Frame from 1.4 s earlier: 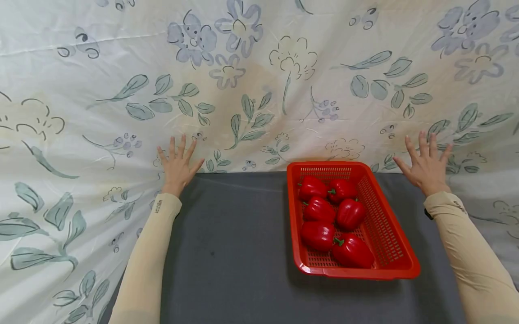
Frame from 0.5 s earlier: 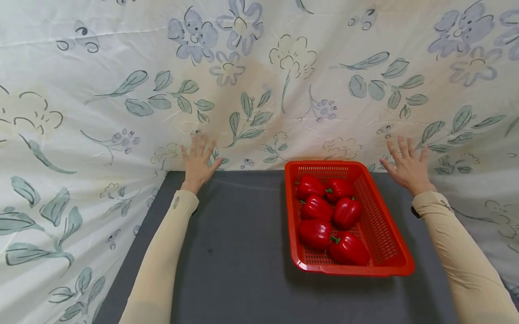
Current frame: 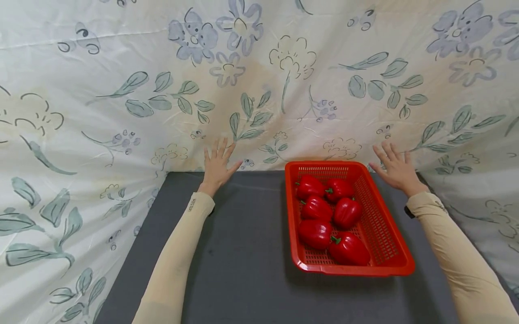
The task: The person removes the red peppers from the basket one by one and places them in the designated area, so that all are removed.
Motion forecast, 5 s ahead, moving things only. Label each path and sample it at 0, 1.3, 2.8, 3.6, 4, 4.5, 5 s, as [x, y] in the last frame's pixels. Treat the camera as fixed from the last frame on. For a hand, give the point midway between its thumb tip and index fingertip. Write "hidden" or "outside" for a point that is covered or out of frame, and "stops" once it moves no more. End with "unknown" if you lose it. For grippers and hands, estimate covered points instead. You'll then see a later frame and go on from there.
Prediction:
red bell pepper: [310, 188] [310, 188] [310, 188] [313, 184] [313, 180] [314, 173] [311, 168]
left hand: [239, 153] [295, 165] [312, 184] [314, 182] [313, 177] [314, 171] [311, 167]
right hand: [376, 155] [354, 168] stops

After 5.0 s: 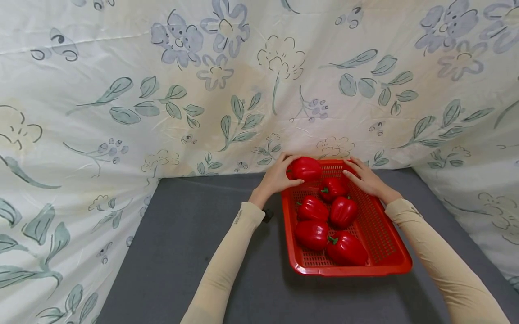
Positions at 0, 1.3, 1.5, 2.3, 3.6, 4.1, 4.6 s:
red bell pepper: [305, 169] [282, 166] [277, 168] [260, 174] [229, 197] [219, 201] [215, 205]
left hand: [305, 168] [280, 167] [275, 169] [257, 175] [226, 197] [216, 200] [211, 204]

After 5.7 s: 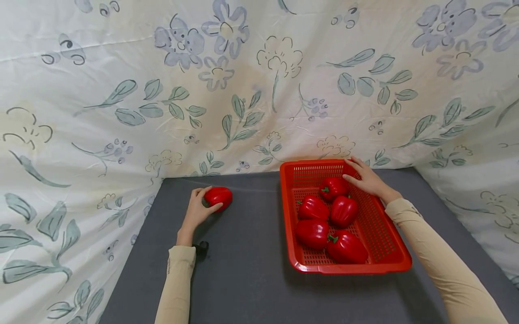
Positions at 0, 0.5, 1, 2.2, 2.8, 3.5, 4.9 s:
left hand: [218, 195] [223, 188] [236, 183] [280, 172] [299, 172] [322, 176] [336, 185]

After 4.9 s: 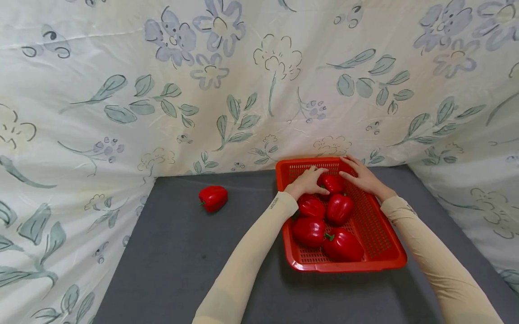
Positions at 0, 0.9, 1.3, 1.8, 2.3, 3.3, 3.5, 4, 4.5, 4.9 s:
red bell pepper: [332, 184] [333, 184] [332, 183] [328, 179] [327, 177] [325, 172] [326, 171] [323, 168] [312, 166] [302, 168]
left hand: [331, 182] [336, 184] [334, 183] [331, 178] [330, 175] [326, 171] [325, 170] [321, 167] [310, 167] [301, 169]

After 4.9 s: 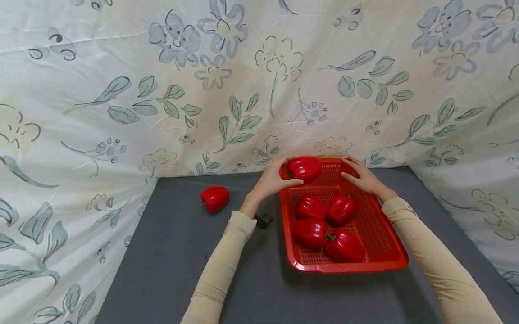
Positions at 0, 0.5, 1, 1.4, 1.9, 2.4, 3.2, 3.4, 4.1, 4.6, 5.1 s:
red bell pepper: [304, 168] [293, 168] [281, 170] [275, 177] [264, 187] [256, 194] [241, 200] [239, 201] [237, 202] stops
left hand: [302, 170] [291, 170] [279, 173] [272, 181] [262, 189] [254, 197] [241, 201] [239, 202] [236, 202] [240, 197] [255, 190]

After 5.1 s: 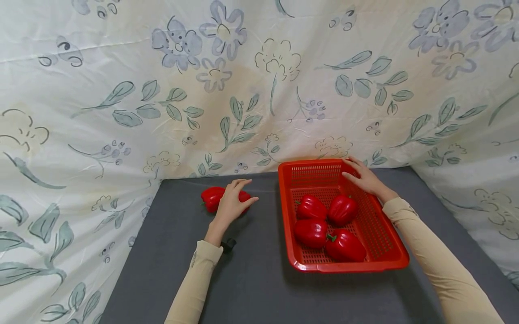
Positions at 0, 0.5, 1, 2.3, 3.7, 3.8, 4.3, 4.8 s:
red bell pepper: [311, 208] [311, 208] [311, 208] [311, 208] [312, 208] [312, 207] [312, 196] [304, 189]
left hand: [256, 190] [275, 186] [298, 192] [318, 208] [318, 208] [317, 206] [316, 197] [307, 190]

